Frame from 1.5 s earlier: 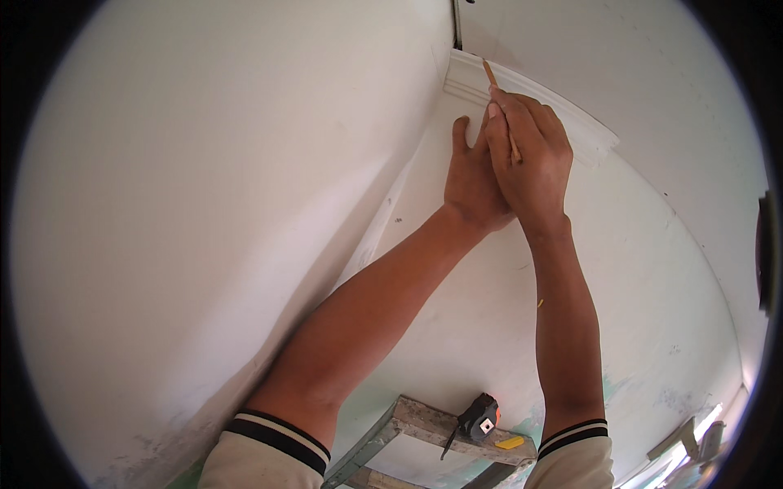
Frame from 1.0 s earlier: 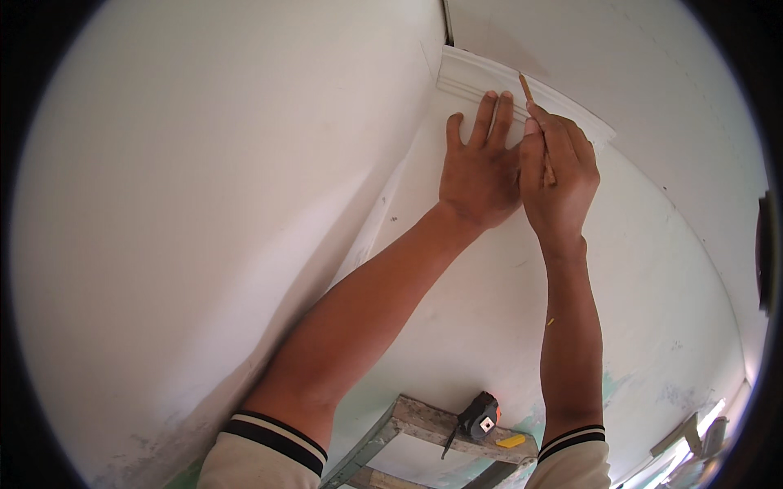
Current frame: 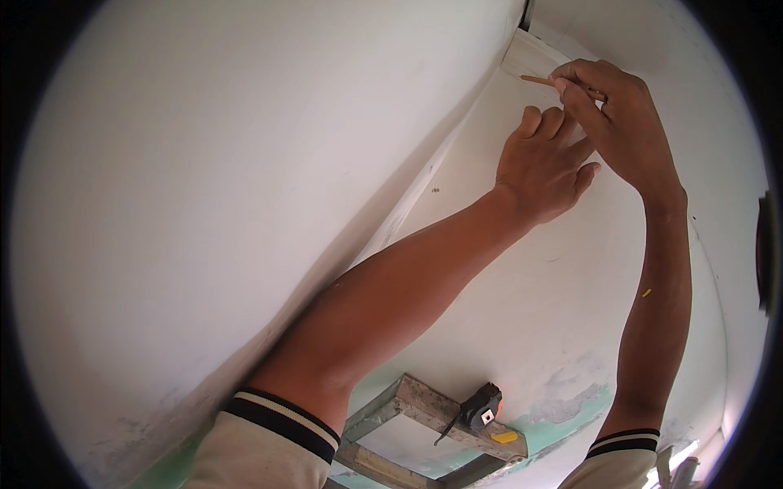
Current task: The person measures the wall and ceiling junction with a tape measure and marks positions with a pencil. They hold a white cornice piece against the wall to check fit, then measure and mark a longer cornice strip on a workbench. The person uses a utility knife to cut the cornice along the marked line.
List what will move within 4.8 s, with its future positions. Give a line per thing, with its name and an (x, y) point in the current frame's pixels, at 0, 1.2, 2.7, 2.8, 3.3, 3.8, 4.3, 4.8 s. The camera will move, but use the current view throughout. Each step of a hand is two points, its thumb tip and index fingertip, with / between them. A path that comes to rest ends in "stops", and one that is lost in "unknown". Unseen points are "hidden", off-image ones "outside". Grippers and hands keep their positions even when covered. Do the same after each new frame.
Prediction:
short white cornice piece: (544, 65) (554, 73) (590, 97) (589, 98) (590, 99) (592, 100) (591, 98) (565, 81)
wooden pencil: (558, 84) (577, 104) (597, 134) (590, 132) (602, 132) (608, 133) (599, 119) (610, 129)
left hand: (589, 166)/(590, 147) (590, 168)/(595, 140) (577, 162)/(572, 146) (581, 163)/(572, 146) (590, 164)/(577, 146) (588, 164)/(581, 148) (586, 165)/(581, 142) (582, 168)/(583, 137)
right hand: (570, 88)/(569, 84) (601, 103)/(603, 107) (596, 148)/(596, 129) (590, 145)/(591, 128) (600, 141)/(607, 136) (606, 137)/(613, 135) (598, 125)/(605, 114) (595, 106)/(594, 97)

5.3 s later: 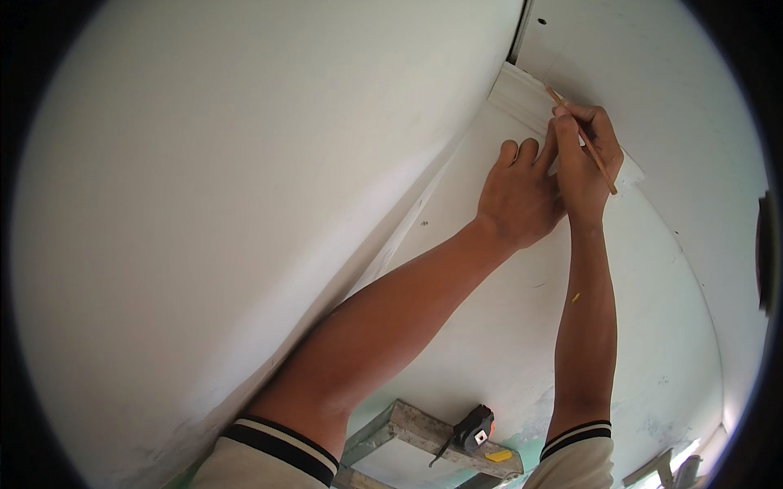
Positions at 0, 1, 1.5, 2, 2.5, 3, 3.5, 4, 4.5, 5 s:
short white cornice piece: (538, 109) (537, 109) (537, 106) (536, 106) (537, 107) (536, 107) (568, 128) stops
wooden pencil: (585, 138) (581, 134) (582, 134) (582, 135) (583, 136) (582, 137) (687, 252) (643, 205) (629, 188) (638, 185)
left hand: (556, 193)/(555, 172) (552, 189)/(550, 175) (556, 187)/(553, 174) (557, 188)/(552, 175) (559, 189)/(551, 177) (559, 189)/(552, 175) (570, 195)/(582, 160) stops
right hand: (563, 113)/(563, 111) (560, 113)/(560, 108) (561, 113)/(561, 108) (562, 114)/(561, 109) (563, 114)/(562, 109) (561, 112)/(561, 110) (679, 186)/(643, 185) (622, 198)/(630, 203) (609, 194)/(621, 191) (612, 190)/(624, 190)

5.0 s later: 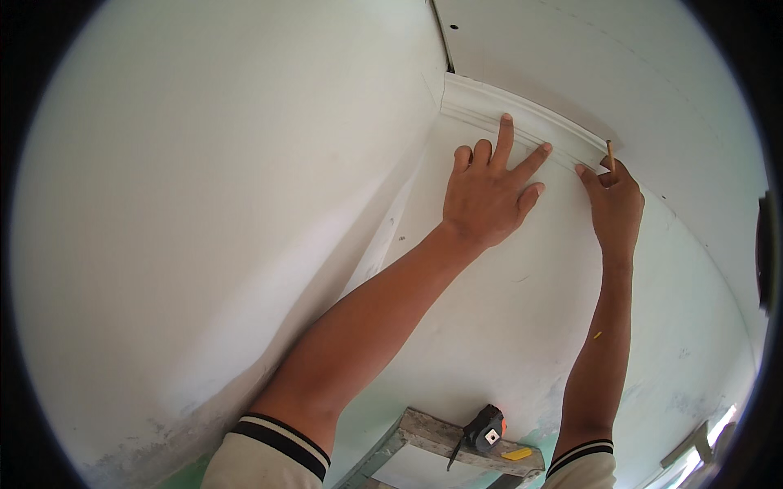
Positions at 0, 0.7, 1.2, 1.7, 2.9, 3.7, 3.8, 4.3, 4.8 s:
short white cornice piece: (527, 123) (527, 121) (525, 121) (522, 166) (424, 441) (414, 438) (413, 439) (405, 430) (316, 396)
wooden pencil: (611, 158) (616, 158) (618, 155) (640, 229) hidden hidden hidden (467, 450) (587, 353)
black and orange tape measure: (485, 429) (485, 429) (485, 429) (485, 429) (472, 419) (457, 439) (455, 438) (460, 431) (584, 323)
left hand: (540, 186)/(546, 149) (537, 184)/(544, 148) (538, 184)/(545, 148) (501, 224)/(485, 216) (430, 435)/(439, 436) (419, 437)/(432, 422) (417, 436)/(430, 423) (408, 444)/(421, 423) (326, 420)/(355, 413)
right hand: (583, 169)/(598, 166) (583, 166)/(601, 164) (584, 156)/(598, 177) (610, 228)/(611, 252) (451, 435)/(486, 413) (447, 474)/(450, 410) (446, 475)/(447, 411) (453, 467)/(446, 410) (568, 364)/(571, 309)

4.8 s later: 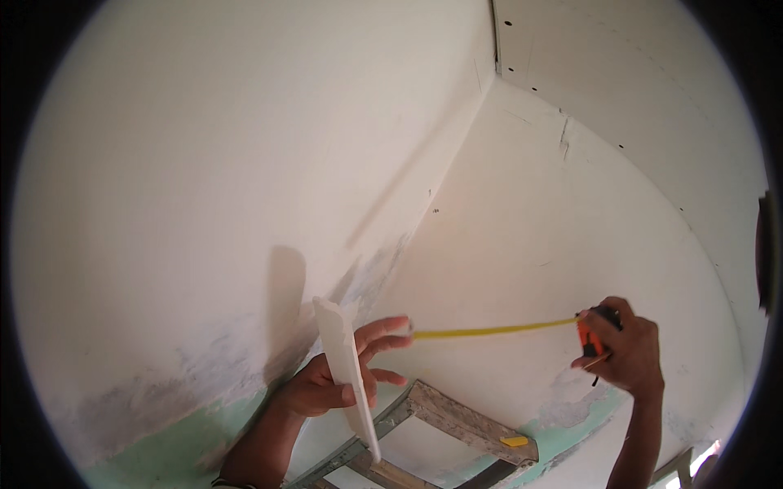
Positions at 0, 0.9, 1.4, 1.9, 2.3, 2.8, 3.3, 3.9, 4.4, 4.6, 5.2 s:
short white cornice piece: (346, 370) (408, 425) (407, 433) (410, 432) (408, 430) (404, 433) (403, 432) (399, 429) (400, 425) (399, 427) (358, 414)
wooden pencil: (596, 361) hidden hidden hidden hidden hidden (648, 188) (630, 235) (630, 256) (624, 264) (546, 294)
black and orange tape measure: (597, 331) (653, 193) (654, 193) (651, 193) (653, 184) (650, 179) (645, 186) (627, 232) (629, 251) (622, 260) (511, 331)
left hand: (354, 395)/(381, 390) (398, 440)/(421, 380) (397, 446)/(421, 386) (399, 444)/(422, 385) (397, 443)/(424, 386) (394, 445)/(420, 388) (396, 445)/(420, 389) (395, 442)/(420, 389) (396, 436)/(420, 394) (396, 438)/(419, 395) (367, 431)/(379, 434)
right hand: (576, 369)/(587, 316) (639, 193)/(659, 171) (638, 190)/(661, 170) (638, 188)/(659, 181) (635, 178)/(658, 187) (629, 176)/(648, 162) (632, 186)/(647, 164) (613, 235)/(625, 220) (615, 254)/(628, 241) (607, 259)/(615, 247) (544, 285)/(497, 303)

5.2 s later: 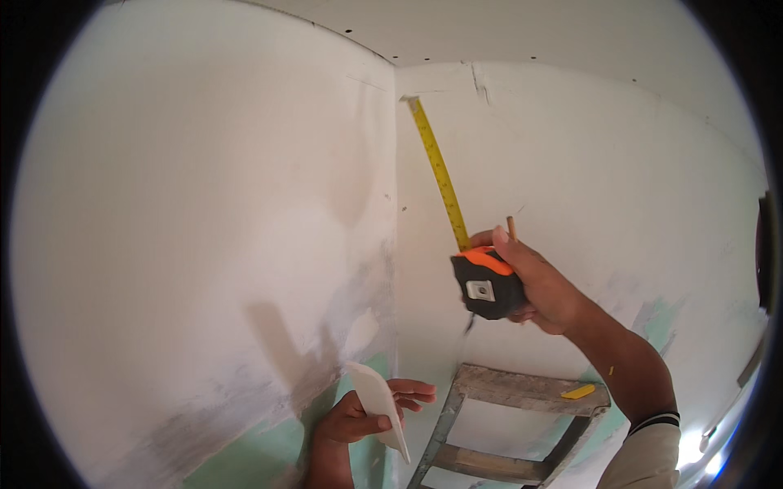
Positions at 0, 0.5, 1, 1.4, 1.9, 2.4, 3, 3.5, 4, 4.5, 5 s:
short white cornice piece: (380, 408) (321, 470) outside outside outside outside outside outside outside hidden hidden
wooden pencil: (511, 230) (393, 130) (390, 45) (378, 35) (260, 54) (390, 82) (359, 63) (515, 328) hidden hidden hidden
black and orange tape measure: (488, 282) (308, 140) outside outside outside (339, 64) (385, 23) (475, 359) (512, 336) (501, 326) (509, 331)
left hand: (392, 421)/(408, 422) (335, 480)/(346, 475) outside outside outside outside outside outside outside unknown
right hand: (498, 222)/(468, 261) (402, 99)/(318, 128) (429, 26)/(337, 14) (417, 18)/(325, 14) (415, 16)/(327, 8) (414, 62)/(338, 66) (440, 58)/(396, 20) (513, 327)/(470, 318) (540, 310)/(497, 317) (524, 301)/(496, 318) (540, 290)/(514, 321)

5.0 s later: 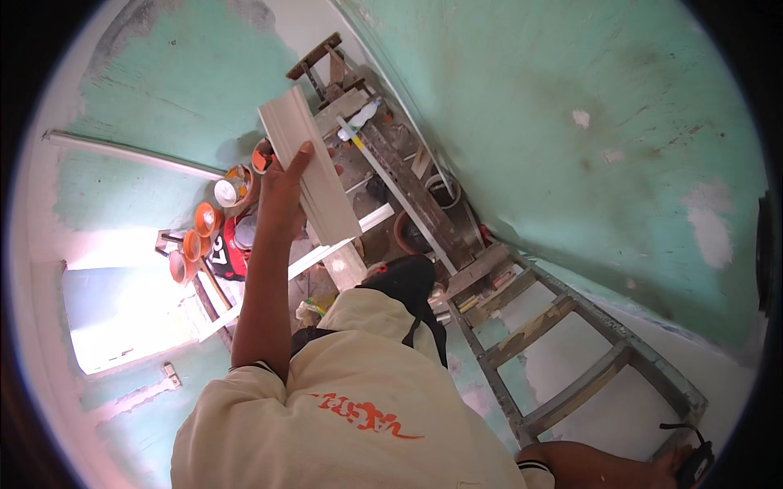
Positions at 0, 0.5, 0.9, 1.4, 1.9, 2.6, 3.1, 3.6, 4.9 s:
short white cornice piece: (311, 167) (281, 182) (255, 188) (238, 222) (270, 306) (266, 331) (288, 238) (315, 221) (326, 224)
wooden pencil: hidden hidden hidden hidden hidden hidden hidden (427, 231) (409, 234)
black and orange tape measure: (695, 466) (671, 419) (629, 360) (397, 294) (339, 337) (377, 385) (388, 294) (417, 244) (418, 226)
left hand: (309, 143)/(318, 143) (279, 165)/(286, 164) (252, 173)/(263, 175) (240, 215)/(248, 221) (272, 305)/(277, 303) (271, 326)/(273, 335) (292, 231)/(290, 238) (319, 221)/(315, 217) (324, 225)/(321, 219)

